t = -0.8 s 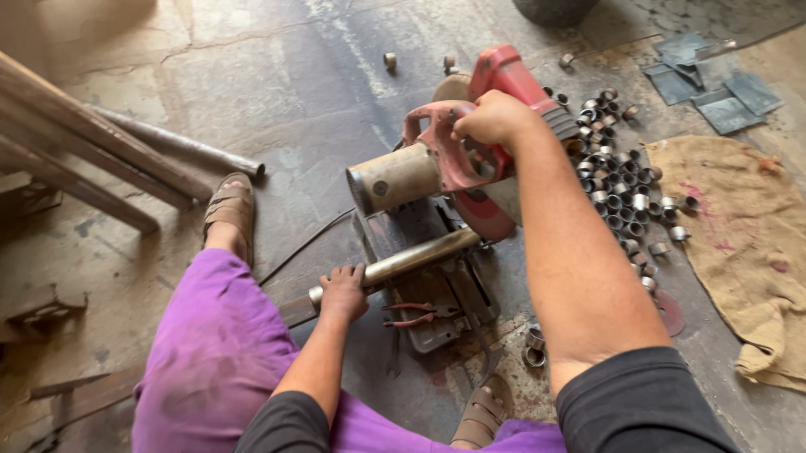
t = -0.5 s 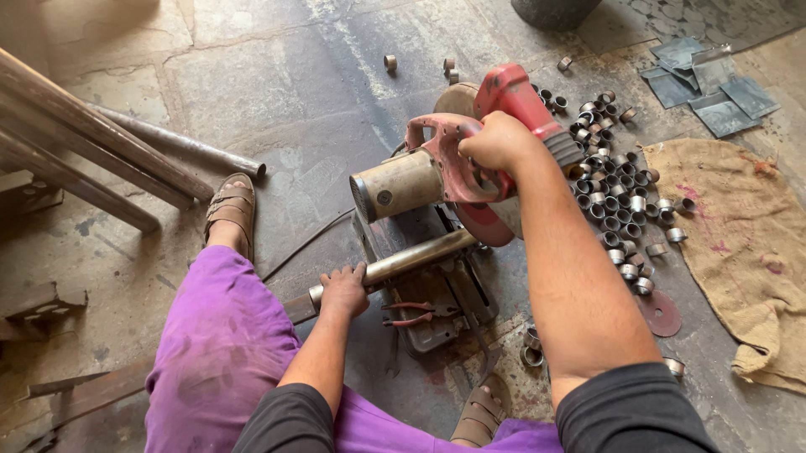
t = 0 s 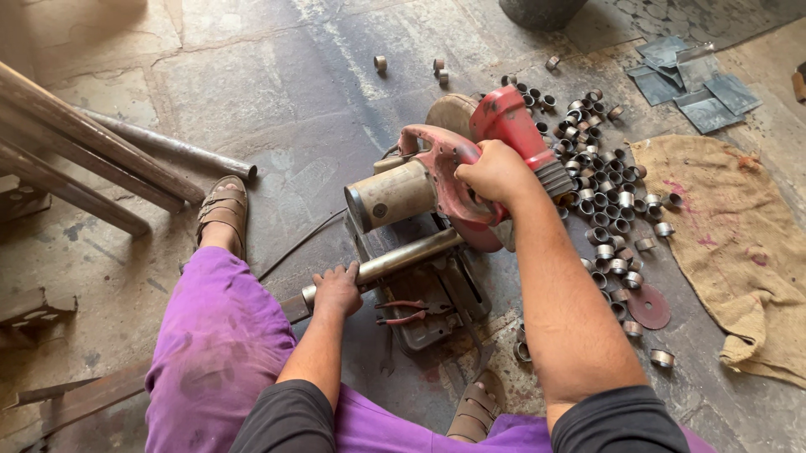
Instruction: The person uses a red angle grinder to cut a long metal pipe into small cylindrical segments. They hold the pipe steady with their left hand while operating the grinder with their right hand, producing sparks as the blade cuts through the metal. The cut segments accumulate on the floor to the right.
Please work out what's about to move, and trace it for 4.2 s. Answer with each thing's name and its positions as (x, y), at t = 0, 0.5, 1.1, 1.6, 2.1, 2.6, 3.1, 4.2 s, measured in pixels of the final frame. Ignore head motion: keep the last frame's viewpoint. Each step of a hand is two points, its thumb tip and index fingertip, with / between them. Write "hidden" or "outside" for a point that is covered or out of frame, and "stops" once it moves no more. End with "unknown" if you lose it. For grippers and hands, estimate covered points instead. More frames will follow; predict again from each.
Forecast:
red chop saw: (453, 184) (454, 185) (455, 187) (455, 188) (455, 189) (454, 193) (456, 197) (458, 212)
right hand: (462, 175)/(464, 170) (461, 177)/(465, 168) (464, 180)/(468, 170) (465, 181)/(469, 174) (467, 185)/(473, 178) (467, 193)/(475, 185) (470, 203)/(478, 189) (473, 223)/(483, 206)

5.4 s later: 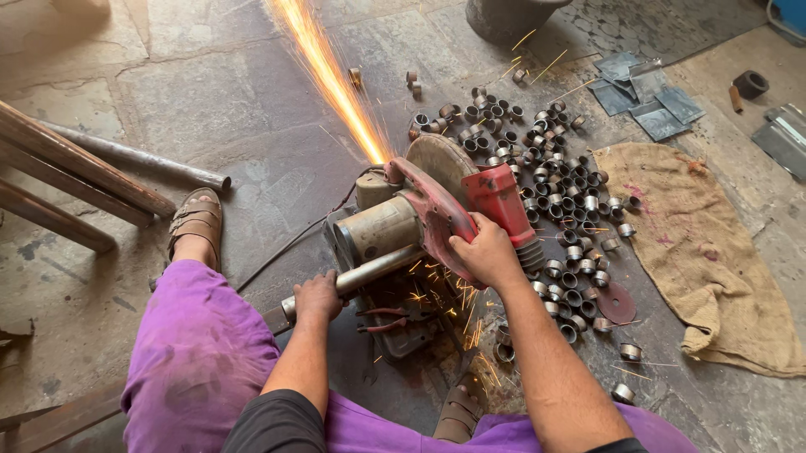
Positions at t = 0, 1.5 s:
red chop saw: (435, 220) (417, 154)
right hand: (452, 239)/(460, 220) (435, 145)/(441, 103)

